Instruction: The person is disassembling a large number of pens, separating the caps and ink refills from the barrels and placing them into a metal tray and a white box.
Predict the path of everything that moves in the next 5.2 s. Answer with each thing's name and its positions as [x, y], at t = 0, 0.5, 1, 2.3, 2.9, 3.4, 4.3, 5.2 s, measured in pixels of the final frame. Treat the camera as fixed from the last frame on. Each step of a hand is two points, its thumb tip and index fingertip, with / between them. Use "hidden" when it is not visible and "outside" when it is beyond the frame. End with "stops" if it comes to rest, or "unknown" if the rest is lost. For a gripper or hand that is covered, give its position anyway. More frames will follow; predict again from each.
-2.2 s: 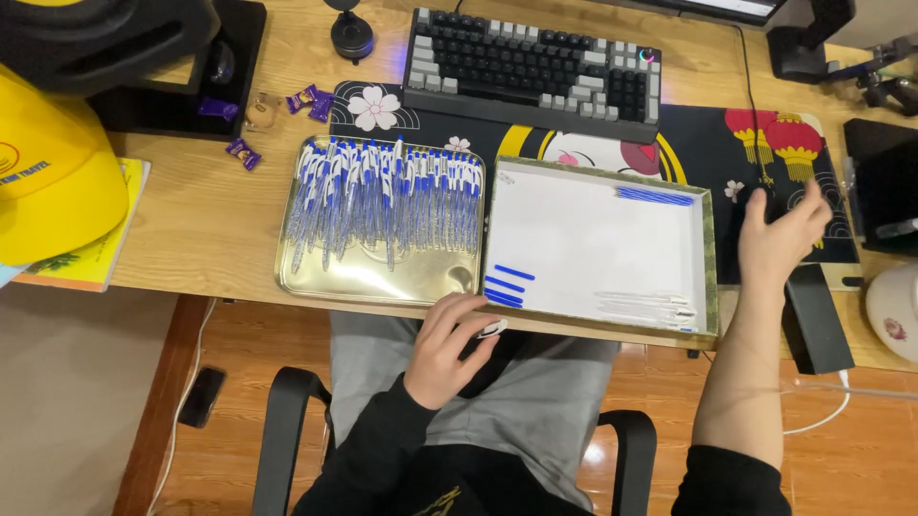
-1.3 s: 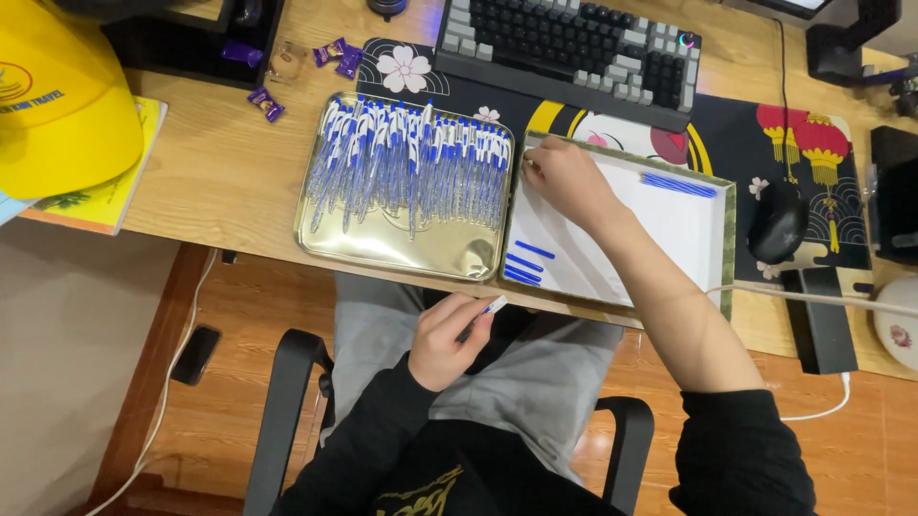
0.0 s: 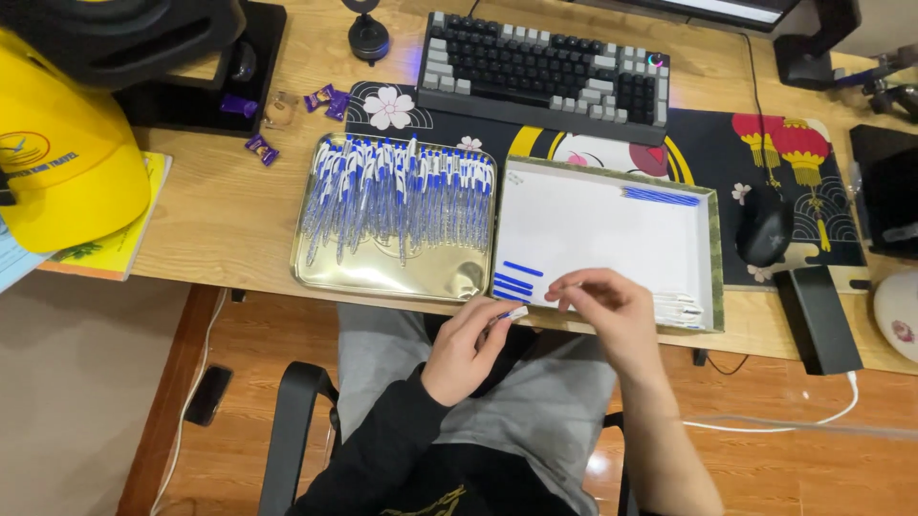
clear pen barrel with white clip: [509, 317] [526, 329] [513, 332] [501, 325] [507, 328] [513, 322] [515, 334] [491, 326]
thin blue ink refill: hidden hidden hidden [639, 198] [648, 226] [657, 224] [589, 303] hidden
left hand: [506, 320]/[520, 304] [549, 334]/[549, 314] [531, 331]/[531, 318] [514, 326]/[518, 314] [520, 329]/[522, 320] [519, 324]/[532, 313] [529, 336]/[538, 321] [506, 325]/[513, 309]
right hand: [560, 290]/[557, 281] [548, 324]/[548, 318] [536, 327]/[534, 318] [669, 206]/[661, 209] [651, 241]/[657, 238] [661, 223]/[646, 210] [585, 308]/[575, 297] [528, 264]/[526, 256]

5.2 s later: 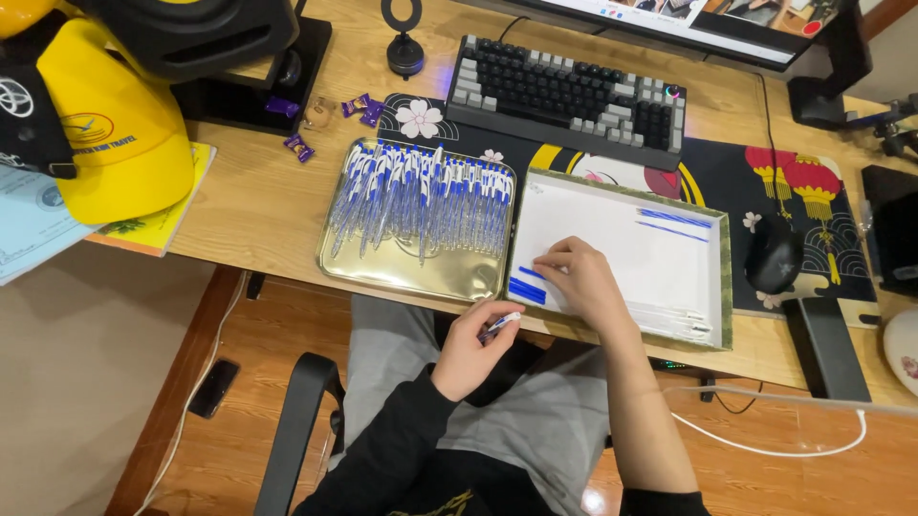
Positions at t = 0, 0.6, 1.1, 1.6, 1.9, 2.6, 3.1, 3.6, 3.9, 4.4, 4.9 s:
blue pen plunger: [532, 272] [545, 277] [560, 272] [561, 306] [557, 303] [550, 305] [549, 306] [543, 303] [540, 305] [534, 313] hidden
left hand: [515, 323]/[523, 308] [518, 320]/[526, 303] [517, 318]/[525, 301] [537, 316]/[537, 304] [536, 315]/[535, 305] [532, 311]/[529, 302] [538, 313]/[531, 305] [532, 308]/[533, 301] [531, 308]/[535, 299] [536, 316]/[537, 301] [538, 322]/[534, 304]
right hand: [539, 268]/[538, 261] [529, 281]/[530, 276] [549, 273]/[549, 263] [557, 304]/[549, 304] [552, 304]/[548, 298] [544, 306]/[539, 303] [539, 307]/[542, 299] [562, 301]/[556, 294] [558, 301]/[556, 299] [537, 312]/[535, 311] [537, 314]/[533, 312]

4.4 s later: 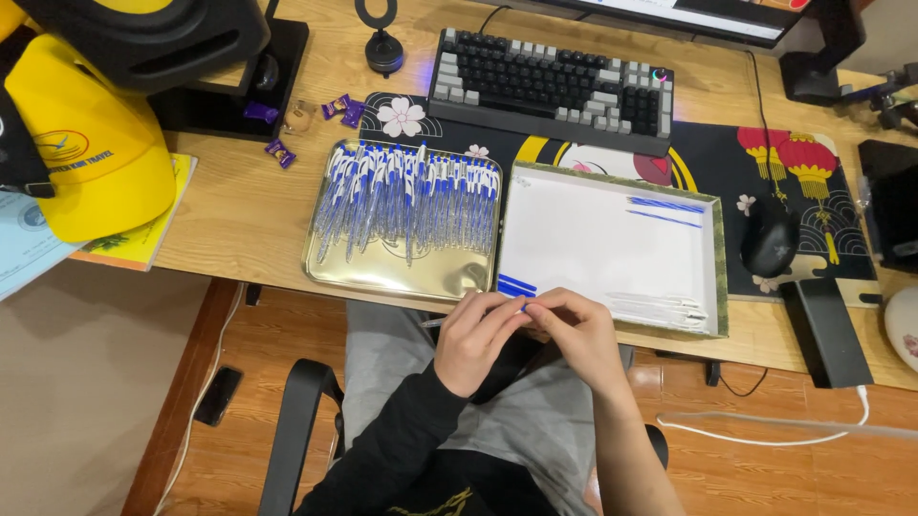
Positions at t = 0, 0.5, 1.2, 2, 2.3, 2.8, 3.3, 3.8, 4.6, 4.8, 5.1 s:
clear pen barrel with white clip: [496, 312] [499, 314] [526, 310] [526, 318] [535, 329] [519, 299] [444, 196] [453, 197] stops
clear pen barrel with white clip: hidden hidden hidden hidden hidden hidden hidden hidden [641, 267] [627, 246] [507, 279]
left hand: [523, 311]/[524, 296] [526, 318]/[520, 300] [531, 320]/[528, 290] [526, 326]/[524, 310] [539, 334]/[539, 315] [516, 306]/[511, 295] [438, 216]/[438, 199] [476, 231]/[472, 215] [491, 250]/[494, 229] [542, 291]/[549, 288] [482, 258]/[516, 258]
right hand: [526, 307]/[525, 306] [526, 308]/[522, 306] [579, 335]/[595, 244] [604, 328]/[630, 246] [584, 336]/[608, 253] [645, 315]/[658, 252] [640, 293]/[656, 250] [582, 269]/[579, 262] [643, 257]/[642, 263] [626, 247]/[623, 214] [543, 319]/[531, 309]

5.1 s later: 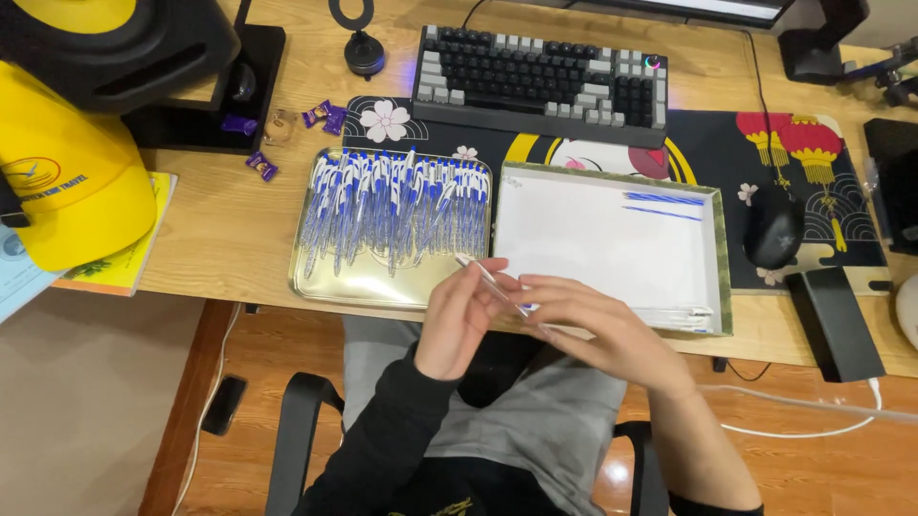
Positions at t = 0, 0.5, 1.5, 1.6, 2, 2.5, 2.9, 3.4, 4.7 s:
clear pen barrel with white clip: [496, 290] [478, 346] [486, 345] [478, 339] [492, 324] [491, 325] [485, 322] [485, 322] [496, 306]
left hand: [470, 267]/[506, 265] [486, 308]/[491, 334] [497, 319]/[506, 328] [497, 323]/[504, 294] [515, 323]/[519, 309] [514, 324]/[519, 311] [508, 320]/[512, 307] [508, 322]/[512, 310] [501, 315]/[514, 294]
right hand: [535, 332]/[521, 323] [604, 214]/[599, 204] [536, 172]/[530, 163] [543, 173]/[538, 163] [528, 309]/[528, 302] [520, 315]/[519, 309] [509, 317]/[510, 307] [572, 247]/[564, 244] [654, 232]/[643, 210]

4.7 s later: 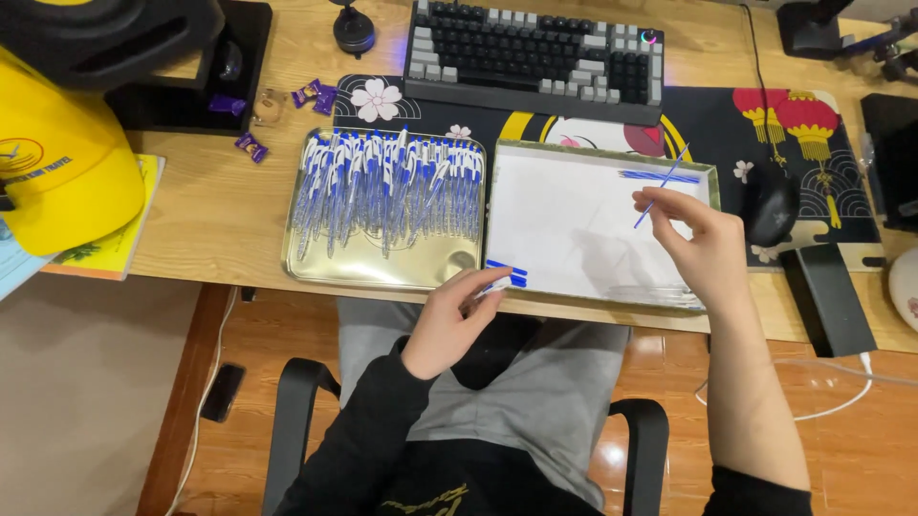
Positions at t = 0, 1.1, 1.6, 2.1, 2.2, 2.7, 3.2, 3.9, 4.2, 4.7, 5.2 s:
clear pen barrel with white clip: [492, 288] [519, 292] [510, 289] [502, 282] [499, 280] [474, 255] [484, 261] [482, 258] [496, 257] [499, 260] [505, 265]
thin blue ink refill: [661, 185] [591, 249] [581, 258] [554, 258] [545, 254] hidden hidden hidden hidden hidden hidden
blue pen plunger: [508, 268] [508, 268] [508, 268] [508, 268] [508, 268] [508, 268] [510, 264] [586, 211] [592, 216] [542, 248] [537, 256]
left hand: [497, 296]/[510, 276] [531, 298]/[548, 281] [522, 294]/[531, 275] [513, 288]/[516, 267] [506, 284]/[510, 267] [477, 265]/[485, 238] [488, 272]/[498, 247] [493, 263]/[500, 238] [503, 262]/[510, 246] [507, 264]/[513, 250] [501, 269]/[510, 256]
right hand: [649, 212]/[638, 189] [602, 246]/[604, 232] [596, 251]/[598, 237] [562, 252]/[555, 254] [542, 254]/[531, 252] [506, 258]/[503, 251] [504, 263]/[506, 255] [594, 213]/[610, 180] [601, 215]/[609, 196] [550, 255]/[534, 237] [545, 255]/[524, 238]

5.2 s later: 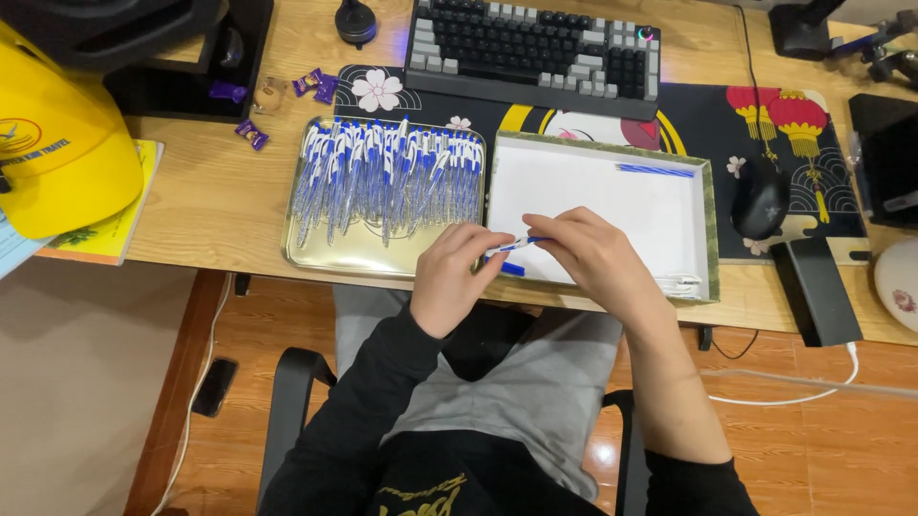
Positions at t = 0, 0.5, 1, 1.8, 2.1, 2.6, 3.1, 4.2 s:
blue pen plunger: [536, 239] [544, 249] [559, 242] [545, 241] hidden hidden hidden hidden
left hand: [501, 252]/[510, 239] [515, 263]/[522, 247] [519, 258]/[527, 243] [512, 256]/[522, 241] [513, 253]/[523, 238] [516, 247]/[521, 234] [520, 258]/[525, 232] [498, 252]/[501, 215]
right hand: [545, 238]/[525, 221] [549, 252]/[529, 225] [581, 239]/[577, 231] [554, 240]/[548, 233] [539, 242]/[534, 234] [544, 241]/[541, 211] [550, 240]/[545, 227] [542, 285]/[557, 238]

